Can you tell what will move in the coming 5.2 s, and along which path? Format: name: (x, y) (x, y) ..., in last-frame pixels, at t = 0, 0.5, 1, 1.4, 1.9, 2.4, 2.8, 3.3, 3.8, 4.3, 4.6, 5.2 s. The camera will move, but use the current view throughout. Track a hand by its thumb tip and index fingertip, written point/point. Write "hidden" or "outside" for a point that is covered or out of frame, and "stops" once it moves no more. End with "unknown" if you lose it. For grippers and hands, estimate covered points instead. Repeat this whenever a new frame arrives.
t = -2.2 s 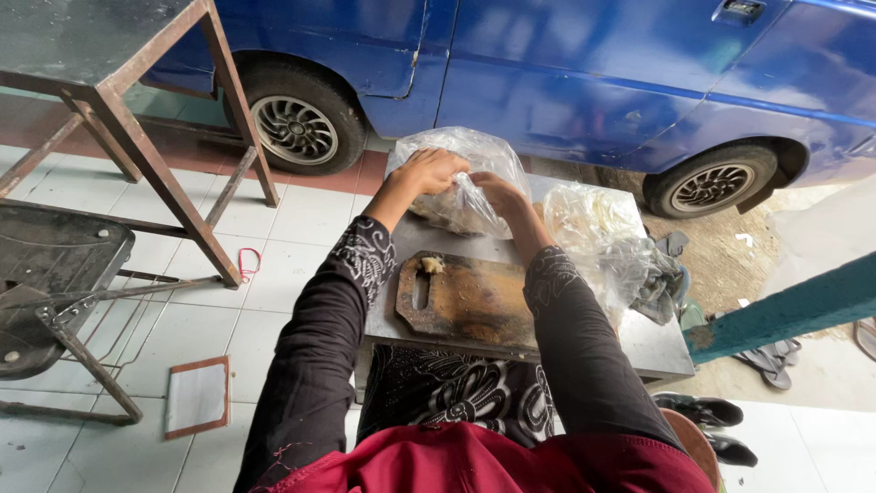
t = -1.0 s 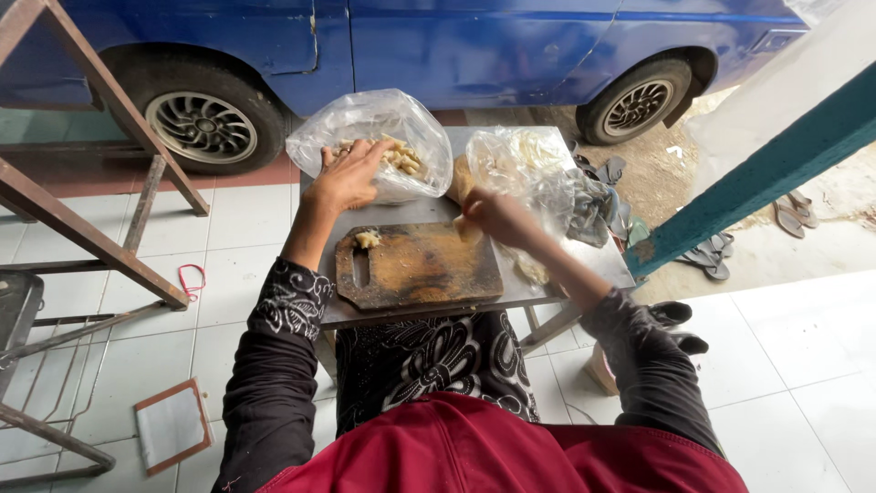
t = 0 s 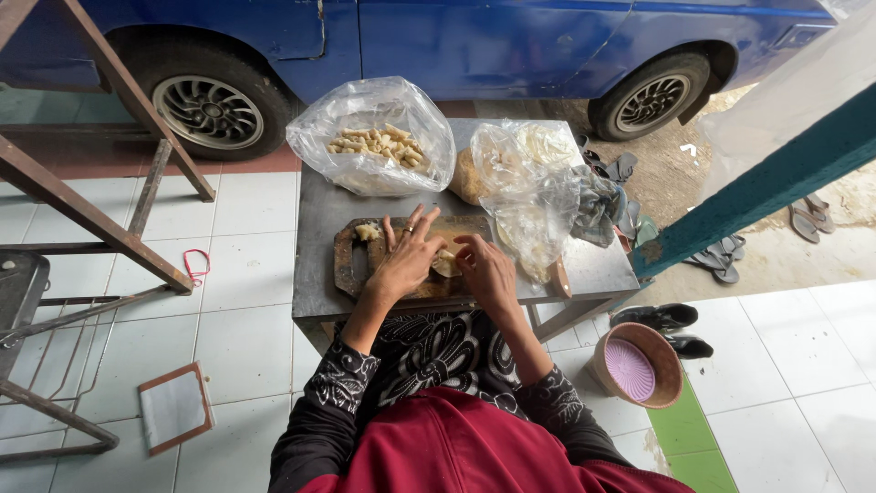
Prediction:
large clear bag of rolled snacks: (374, 138) (374, 138) (384, 166) (382, 166) (386, 153) stops
left hand: (425, 255)/(437, 254) (398, 219)/(381, 174) (371, 216)/(378, 227) (393, 223)/(364, 206) (383, 187)/(354, 146) (383, 192)/(360, 164) (343, 224)/(350, 200) (380, 255)/(414, 206) (597, 134)/(589, 74) (598, 136)/(582, 76) (541, 78)/(545, 82) (375, 162)/(375, 165)
right hand: (460, 259)/(459, 240) (461, 238)/(469, 205) (441, 211)/(442, 206) (443, 224)/(455, 201) (431, 164)/(421, 136) (411, 193)/(411, 161) (511, 223)/(503, 209) (575, 263)/(530, 222) (658, 135)/(632, 98) (677, 112)/(606, 83) (587, 134)/(586, 96) (395, 216)/(399, 169)

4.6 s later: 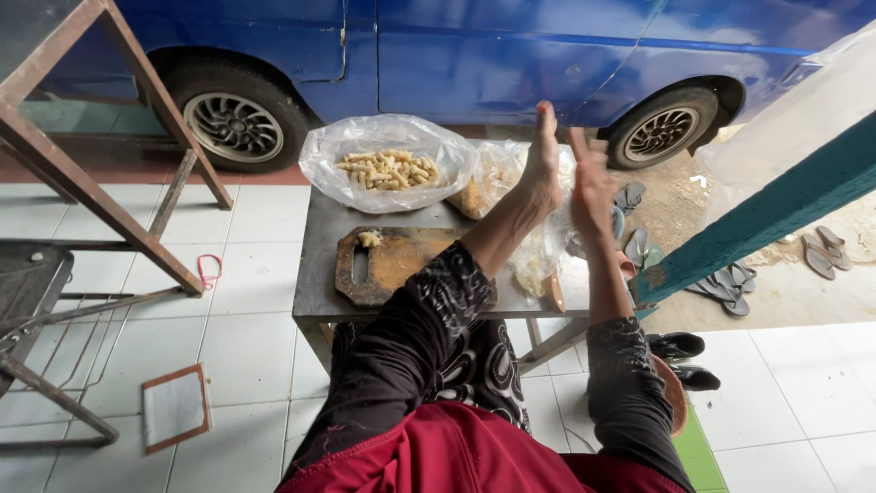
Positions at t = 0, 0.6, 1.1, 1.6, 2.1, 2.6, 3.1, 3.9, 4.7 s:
left hand: (542, 102)/(547, 107) (383, 176)/(383, 179) (378, 159)/(397, 145) (383, 194)/(400, 192) (237, 309)/(240, 280) (260, 327)/(265, 309) (393, 252)/(395, 235) (435, 294)/(431, 287) (436, 305)/(429, 289)
right hand: (584, 156)/(585, 120) (399, 227)/(406, 183) (406, 255)/(413, 214) (418, 175)/(414, 174) (406, 163)/(409, 165) (395, 157)/(412, 164) (423, 181)/(414, 163) (452, 295)/(452, 279) (462, 297)/(461, 282)

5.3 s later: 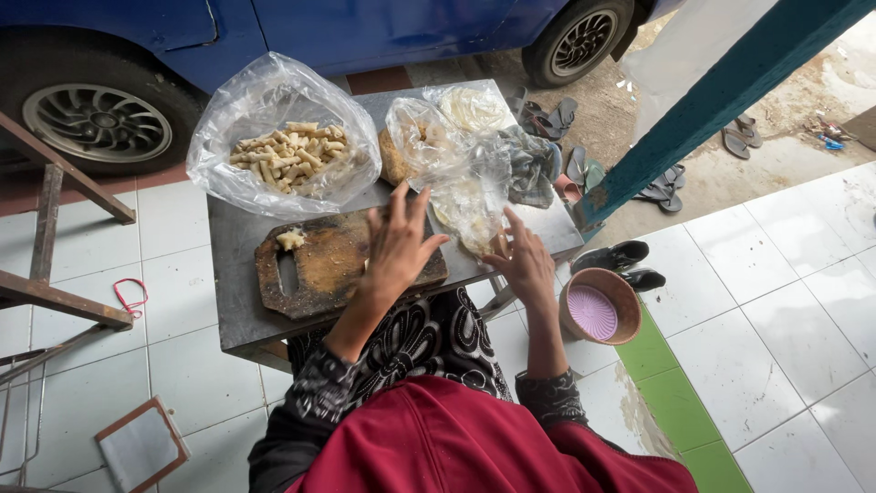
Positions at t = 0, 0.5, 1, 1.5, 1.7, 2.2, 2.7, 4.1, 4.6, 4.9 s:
wooden-handled knife: (501, 241) (546, 176) (516, 173) stops
small clear bag of pastry wrappers: (465, 210) (468, 214) (464, 209) (487, 214) (484, 232) (503, 229) (492, 89) (468, 115) stops
clear bag of brown filling: (415, 145) (415, 145) (415, 145) (415, 145) (415, 145) (415, 145) (423, 144) (427, 158) (464, 194) (472, 210)
left hand: (448, 240)/(425, 191) (460, 263)/(457, 255) (518, 286)/(495, 270) (468, 223)/(467, 209) (442, 198)/(453, 196) (469, 198)/(487, 198) (437, 159)/(430, 141) (409, 130)/(398, 110) (454, 153)/(449, 131) (456, 169)/(440, 145)
right hand: (485, 263)/(510, 209) (571, 234)/(576, 209) (541, 206)/(547, 181) (537, 204)/(527, 196) (538, 220)/(526, 206) (535, 190)/(525, 193) (543, 46)/(542, 49) (447, 192)/(455, 184) (495, 236)/(503, 231) (499, 260)/(518, 238)

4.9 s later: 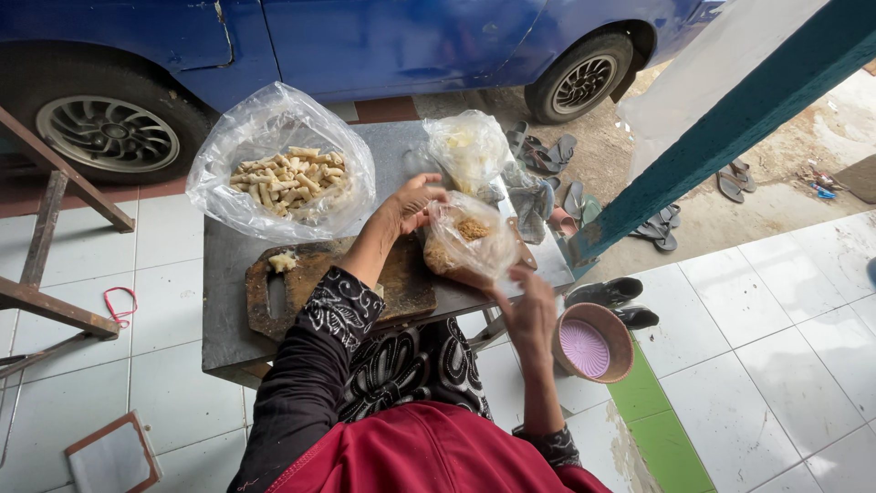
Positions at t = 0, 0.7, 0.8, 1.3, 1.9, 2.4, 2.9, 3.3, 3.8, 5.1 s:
clear bag of brown filling: (467, 240) (469, 245) (470, 244) (484, 241) stops
left hand: (453, 199)/(439, 174) (455, 209)/(452, 210) (453, 203)/(452, 201) (442, 182)/(445, 182) (452, 189)/(447, 181) (444, 228)/(464, 221) (363, 290)/(357, 283) (383, 305)/(373, 303) (373, 297)/(366, 303) (374, 307)/(373, 306)
right hand: (491, 290)/(511, 270) (505, 263)/(505, 272) (498, 255)/(505, 267) (526, 224)/(520, 213) (526, 238)/(533, 237) (524, 217)/(533, 199) (383, 311)/(391, 285) (393, 297)/(395, 292) (397, 293)/(401, 288) (398, 300)/(394, 288)

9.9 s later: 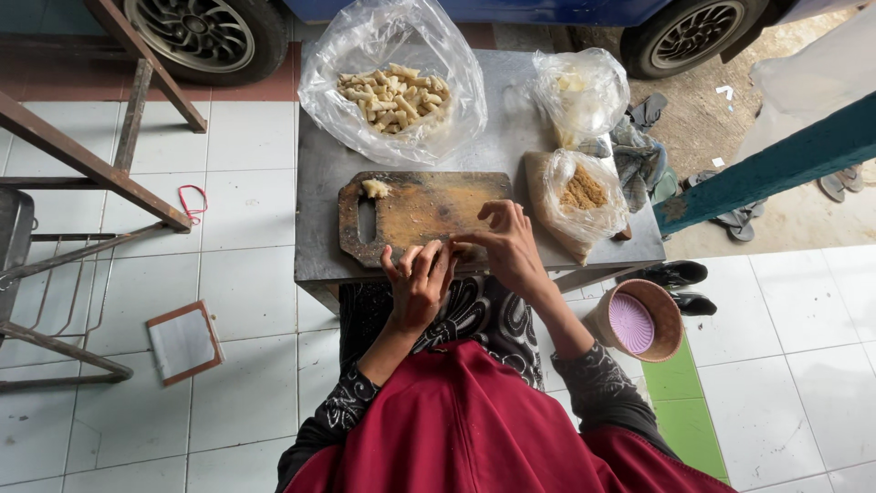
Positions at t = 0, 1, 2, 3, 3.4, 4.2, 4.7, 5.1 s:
large clear bag of rolled snacks: (391, 88) (391, 88) (391, 88) (393, 93) (440, 93) (426, 97) (419, 92) (417, 95)
left hand: (452, 260)/(448, 243) (448, 249)/(444, 245) (389, 167)/(361, 150) (343, 116)/(313, 78) (379, 96)/(366, 42) (402, 143)/(381, 148) (392, 123)/(369, 129) (400, 156)/(376, 130)
right hand: (483, 244)/(456, 238) (457, 249)/(456, 240) (475, 186)/(475, 158) (445, 89)/(500, 12) (469, 118)/(499, 73) (440, 123)/(441, 86) (432, 138)/(433, 110) (561, 144)/(575, 102)

